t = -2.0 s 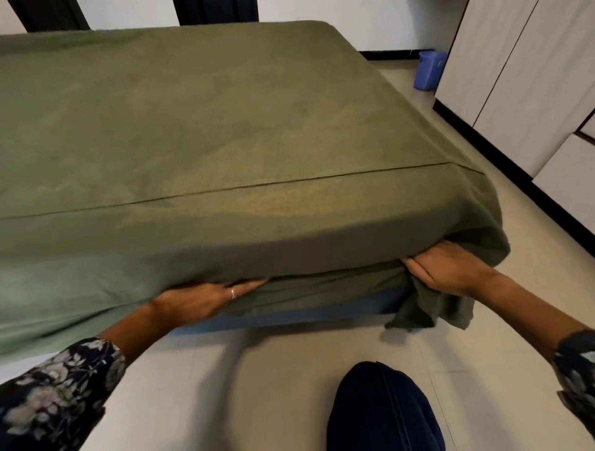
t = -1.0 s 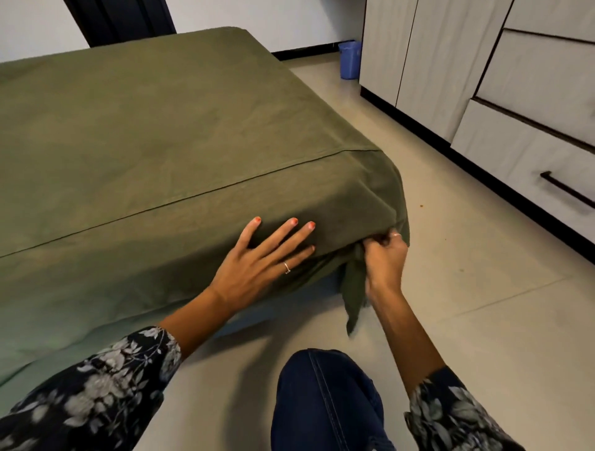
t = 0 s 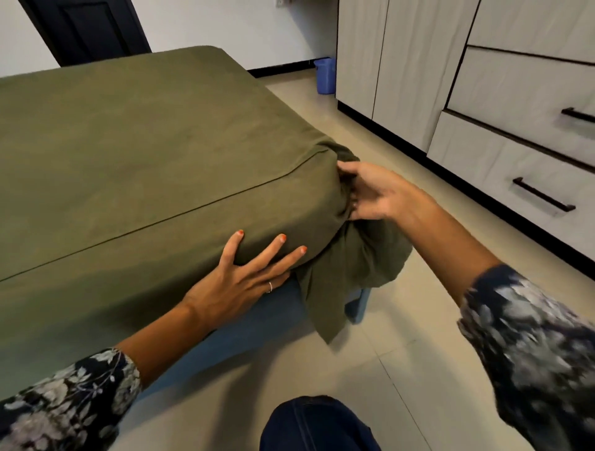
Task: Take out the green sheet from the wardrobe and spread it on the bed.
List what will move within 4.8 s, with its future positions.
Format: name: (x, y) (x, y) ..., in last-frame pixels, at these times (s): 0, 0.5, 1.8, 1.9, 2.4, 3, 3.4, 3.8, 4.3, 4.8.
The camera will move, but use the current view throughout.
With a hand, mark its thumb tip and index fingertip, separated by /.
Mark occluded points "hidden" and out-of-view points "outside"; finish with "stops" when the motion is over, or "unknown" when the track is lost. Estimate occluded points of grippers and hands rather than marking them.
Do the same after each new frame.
green bed sheet: (163, 177) (146, 178) (120, 154) (135, 159) (129, 167) (28, 247) outside outside (19, 237) outside
left hand: (261, 282)/(295, 264) (253, 283)/(306, 260) (252, 257)/(291, 241) (253, 266)/(294, 250) (272, 282)/(311, 267) (147, 372)/(153, 369) (127, 360)/(129, 351) (18, 359)/(119, 311) (35, 349)/(115, 333) outside/(54, 376)
right hand: (336, 165)/(324, 182) (366, 258)/(377, 247) (287, 242)/(289, 215) (298, 233)/(301, 208) (333, 305)/(324, 301) (208, 354)/(210, 329) (175, 334)/(195, 314) (225, 281)/(196, 278) (226, 275)/(216, 290) (119, 342)/(119, 341)

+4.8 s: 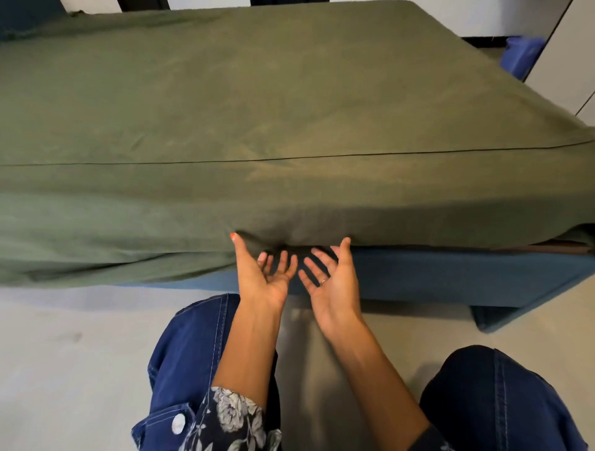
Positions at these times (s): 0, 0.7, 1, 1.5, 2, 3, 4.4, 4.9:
green bed sheet: (260, 130) (242, 127) (240, 125) (214, 125) (206, 118) (125, 140) (83, 129) (128, 118)
left hand: (241, 228)/(272, 246) (229, 197)/(268, 187) (223, 217)/(247, 241) (212, 210)/(231, 222) (192, 187)/(230, 210) (102, 236)/(129, 222) (66, 224)/(83, 239) (100, 237)/(95, 240)
right hand: (343, 240)/(327, 241) (353, 205)/(316, 179) (352, 203)/(321, 182) (302, 233)/(280, 241) (258, 254)/(247, 255) (199, 246)/(172, 233) (189, 246)/(162, 242) (163, 231)/(111, 198)

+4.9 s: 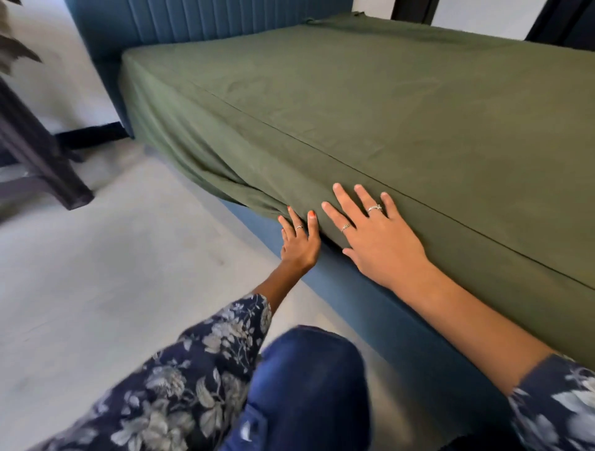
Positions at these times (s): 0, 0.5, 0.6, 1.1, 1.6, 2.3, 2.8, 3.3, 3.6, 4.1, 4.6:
green bed sheet: (390, 135) (410, 147) (389, 140) (325, 122) (307, 113) (283, 100) (286, 111) (276, 108) (281, 106) (277, 102) (276, 103)
left hand: (296, 219)/(288, 215) (314, 220)/(302, 208) (314, 218)/(300, 210) (268, 197)/(274, 208) (255, 180)/(277, 196) (247, 141)/(286, 169) (242, 168)/(254, 198) (224, 146)/(243, 171) (220, 125)/(253, 148) (214, 144)/(223, 166) (200, 125)/(218, 148)
right hand: (349, 250)/(332, 199) (345, 252)/(328, 197) (353, 256)/(337, 201) (323, 207)/(321, 192) (309, 204)/(311, 196) (314, 200)/(312, 192) (264, 203)/(268, 200) (261, 194)/(266, 190) (249, 187)/(251, 181) (226, 185)/(216, 184) (225, 140)/(214, 140)

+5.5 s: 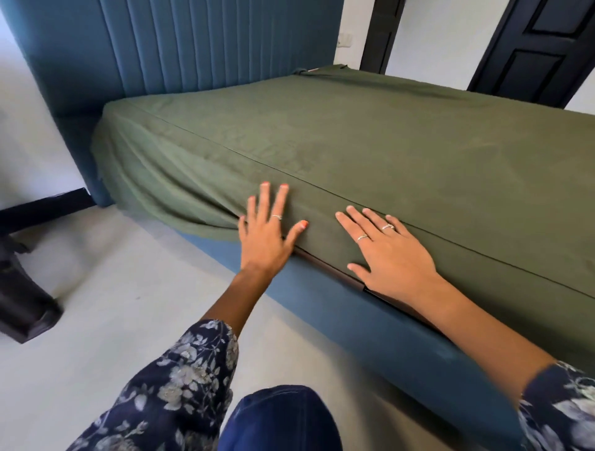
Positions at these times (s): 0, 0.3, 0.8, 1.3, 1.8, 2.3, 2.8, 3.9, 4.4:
green bed sheet: (381, 172) (364, 165) (343, 161) (338, 151) (336, 149) (294, 144) (276, 154) (301, 152) (304, 148)
left hand: (306, 221)/(283, 185) (310, 247)/(303, 197) (295, 251)/(300, 196) (264, 233)/(285, 181) (261, 221)/(275, 179) (248, 224)/(273, 191) (242, 197)/(239, 222) (246, 219)/(242, 215) (235, 178)/(257, 188)
right hand: (349, 266)/(342, 212) (359, 278)/(345, 220) (344, 273)/(345, 218) (293, 225)/(303, 175) (300, 245)/(309, 194) (269, 220)/(264, 217) (258, 218)/(245, 230) (259, 216)/(260, 215) (274, 203)/(278, 194)

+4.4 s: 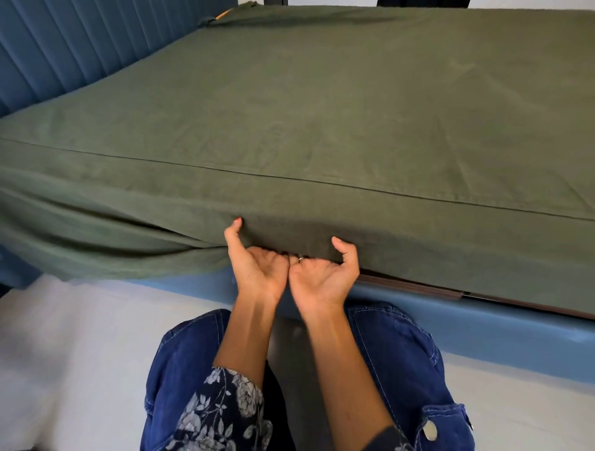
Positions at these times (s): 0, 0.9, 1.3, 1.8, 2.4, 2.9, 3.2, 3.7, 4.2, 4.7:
green bed sheet: (335, 144) (295, 139) (282, 141) (254, 135) (239, 137) (227, 136) (219, 128) (188, 123) (192, 129) (187, 123)
left hand: (246, 215)/(275, 214) (191, 216)/(230, 235) (196, 205)/(210, 247) (184, 237)/(176, 250) (173, 238)/(168, 234) (167, 240)/(168, 232) (121, 211)/(172, 197) (109, 210)/(116, 236) (112, 216)/(126, 223) (63, 187)/(124, 184)
right hand: (327, 236)/(319, 219) (285, 263)/(279, 270) (247, 296)/(246, 307) (239, 238)/(202, 211) (237, 237)/(205, 214) (237, 242)/(179, 215) (239, 244)/(180, 209) (243, 246)/(195, 221) (166, 225)/(169, 203) (170, 230)/(94, 193)

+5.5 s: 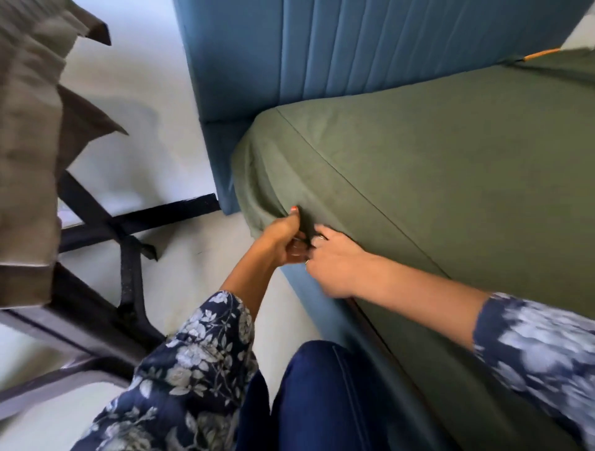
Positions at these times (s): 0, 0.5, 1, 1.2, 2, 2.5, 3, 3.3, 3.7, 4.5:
green bed sheet: (446, 195) (403, 171) (406, 162) (402, 162) (383, 153) (387, 159) (383, 159) (390, 157) (390, 161) (332, 114)
left hand: (297, 207)/(307, 236) (316, 217)/(318, 227) (287, 175)/(321, 192) (288, 172)/(281, 209) (270, 158)/(302, 184) (273, 157)/(270, 193) (257, 143)/(284, 166) (258, 130)/(280, 159) (260, 131)/(246, 152) (253, 180)/(256, 173)
right hand: (314, 273)/(311, 264) (384, 191)/(370, 196) (377, 185)/(365, 190) (372, 190)/(360, 194) (342, 174)/(335, 180) (338, 182)/(338, 182) (337, 181)/(338, 182) (340, 178)/(339, 183) (337, 183)/(339, 182) (247, 162)/(254, 159)

